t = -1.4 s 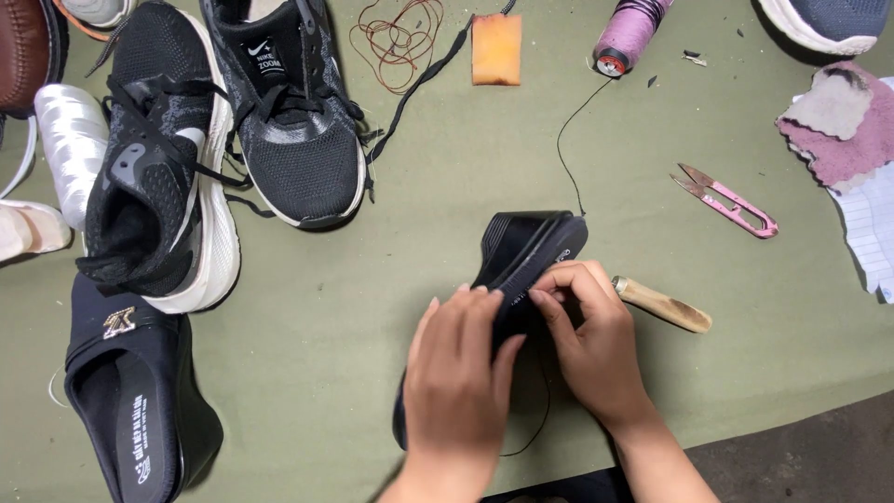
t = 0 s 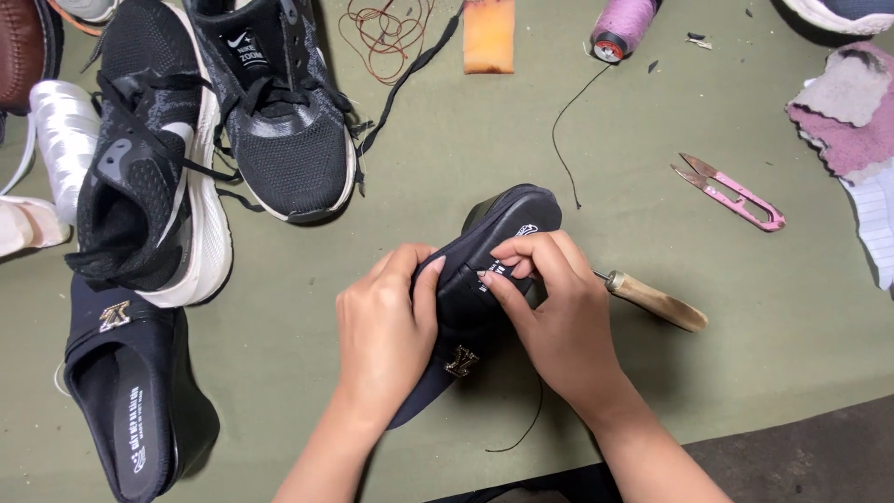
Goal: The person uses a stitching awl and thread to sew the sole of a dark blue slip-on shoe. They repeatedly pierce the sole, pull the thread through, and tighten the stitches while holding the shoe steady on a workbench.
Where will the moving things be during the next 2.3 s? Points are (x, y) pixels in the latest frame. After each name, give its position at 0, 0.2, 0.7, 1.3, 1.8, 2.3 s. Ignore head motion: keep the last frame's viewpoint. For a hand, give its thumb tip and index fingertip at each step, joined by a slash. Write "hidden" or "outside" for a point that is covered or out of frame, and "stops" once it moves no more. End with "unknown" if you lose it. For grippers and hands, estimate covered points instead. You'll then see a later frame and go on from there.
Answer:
dark blue slip-on wedge shoe: (472, 298) (465, 296) (469, 301) (478, 307) (486, 313) (485, 311)
left hand: (433, 261)/(432, 267) (425, 260)/(428, 263) (442, 267)/(442, 271) (448, 264)/(445, 269) (463, 272)/(461, 275) (464, 272)/(462, 279)
right hand: (492, 274)/(498, 264) (488, 265)/(495, 263) (488, 284)/(489, 253) (498, 297)/(505, 257) (498, 283)/(513, 273) (504, 272)/(510, 282)

